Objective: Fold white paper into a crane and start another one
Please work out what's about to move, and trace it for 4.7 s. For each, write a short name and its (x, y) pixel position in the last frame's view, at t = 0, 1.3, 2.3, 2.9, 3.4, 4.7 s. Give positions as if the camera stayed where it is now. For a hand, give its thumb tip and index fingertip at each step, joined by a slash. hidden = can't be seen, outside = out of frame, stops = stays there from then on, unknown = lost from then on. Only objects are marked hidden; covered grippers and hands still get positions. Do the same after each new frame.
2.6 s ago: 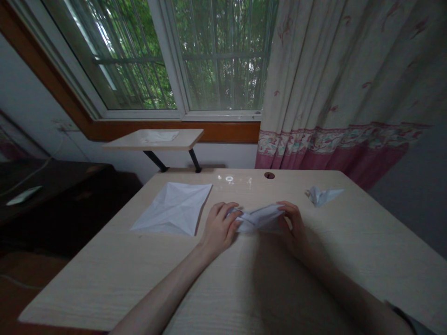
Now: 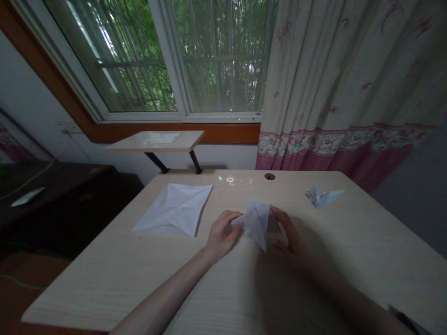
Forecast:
partly folded white origami paper: (257, 222) (255, 224) (252, 222) (254, 224) (253, 227) (250, 231)
left hand: (242, 223)/(244, 218) (241, 225)/(242, 210) (236, 212)/(233, 207) (242, 219)/(242, 212) (252, 239)/(249, 223) (239, 221)/(240, 216)
right hand: (273, 240)/(274, 211) (279, 225)/(276, 219) (277, 222)/(276, 215) (273, 224)/(261, 215) (272, 233)/(254, 223) (261, 251)/(253, 238)

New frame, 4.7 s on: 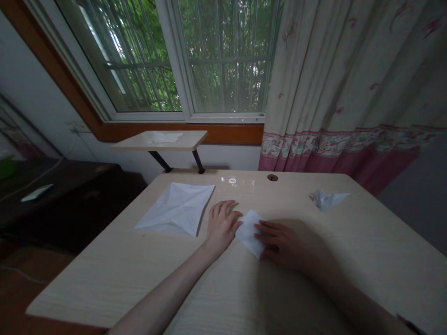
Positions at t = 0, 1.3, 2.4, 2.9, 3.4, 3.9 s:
partly folded white origami paper: (252, 233) (256, 230) (258, 229) (258, 228) (259, 224) (258, 223)
left hand: (241, 222)/(242, 216) (260, 248)/(253, 211) (260, 250)/(257, 221) (260, 249)/(255, 212) (258, 250)/(251, 209) (257, 250)/(251, 210)
right hand: (262, 253)/(254, 239) (270, 235)/(262, 229) (274, 226)/(265, 223) (274, 226)/(264, 216) (279, 222)/(270, 213) (277, 219)/(276, 215)

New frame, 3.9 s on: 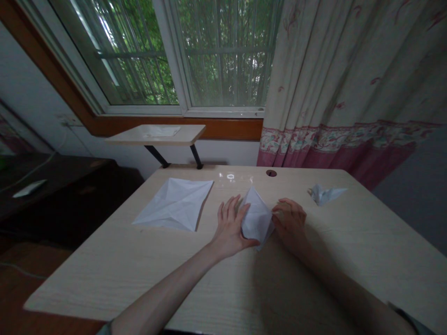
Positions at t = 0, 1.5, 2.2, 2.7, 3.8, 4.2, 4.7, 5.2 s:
partly folded white origami paper: (256, 218) (253, 218) (255, 219) (254, 219) (258, 227) (257, 230) stops
left hand: (255, 244)/(250, 205) (258, 245)/(245, 202) (249, 222)/(245, 216) (250, 223)/(249, 213) (244, 214)/(247, 209) (249, 220)/(251, 217) (247, 220)/(251, 223) (247, 218)/(250, 221)
right hand: (275, 214)/(274, 210) (265, 223)/(257, 212) (266, 224)/(257, 214) (266, 225)/(258, 213) (274, 218)/(267, 202) (270, 219)/(260, 211) (268, 221)/(260, 220) (268, 220)/(259, 217)

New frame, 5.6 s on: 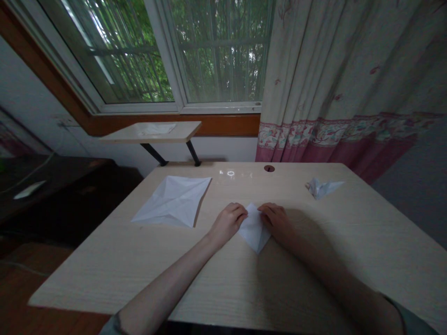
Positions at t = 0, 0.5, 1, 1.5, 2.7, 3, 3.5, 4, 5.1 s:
left hand: (247, 215)/(249, 217) (249, 225)/(250, 217) (255, 242)/(251, 218) (251, 224)/(251, 217) (242, 222)/(250, 216) (241, 229)/(251, 216) (244, 225)/(251, 216) (244, 216)/(250, 209) (261, 253)/(261, 229)
right hand: (265, 214)/(258, 213) (265, 213)/(266, 216) (265, 214)/(264, 217) (263, 216)/(265, 220) (257, 235)/(266, 240) (267, 225)/(258, 220) (268, 225)/(256, 215) (266, 219)/(260, 216) (267, 215)/(265, 198)

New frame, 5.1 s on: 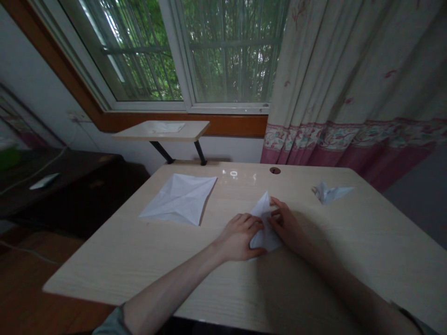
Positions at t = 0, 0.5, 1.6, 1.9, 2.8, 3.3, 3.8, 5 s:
partly folded white origami paper: (265, 226) (261, 227) (252, 215) (253, 216) (251, 227) stops
left hand: (265, 254)/(266, 231) (256, 241)/(261, 229) (247, 227)/(257, 223) (254, 230)/(257, 225) (257, 233)/(255, 232) (255, 226)/(255, 225) (255, 228)/(256, 224) (255, 229)/(254, 220)
right hand: (272, 218)/(270, 200) (273, 219)/(264, 208) (264, 228)/(256, 219) (263, 229)/(257, 222) (264, 231)/(257, 229) (265, 226)/(262, 226) (266, 225)/(261, 228) (268, 224)/(261, 214)

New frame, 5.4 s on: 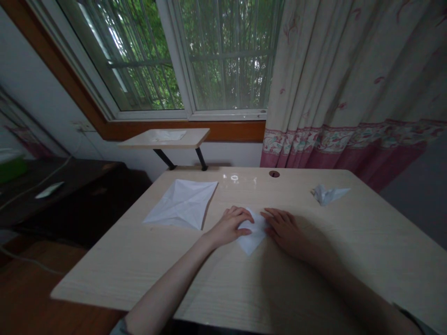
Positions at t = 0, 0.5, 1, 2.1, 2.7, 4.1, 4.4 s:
partly folded white origami paper: (253, 231) (253, 231) (254, 230) (256, 227) (256, 226) (259, 218) (259, 218)
left hand: (252, 233)/(254, 224) (252, 235)/(254, 224) (256, 234)/(256, 232) (255, 233)/(255, 226) (253, 232)/(254, 224) (243, 234)/(257, 224) (243, 232)/(259, 228)
right hand: (271, 228)/(262, 216) (273, 227)/(261, 215) (272, 229)/(260, 219) (270, 231)/(259, 228) (272, 231)/(262, 231) (270, 226)/(258, 217) (269, 228)/(259, 219)

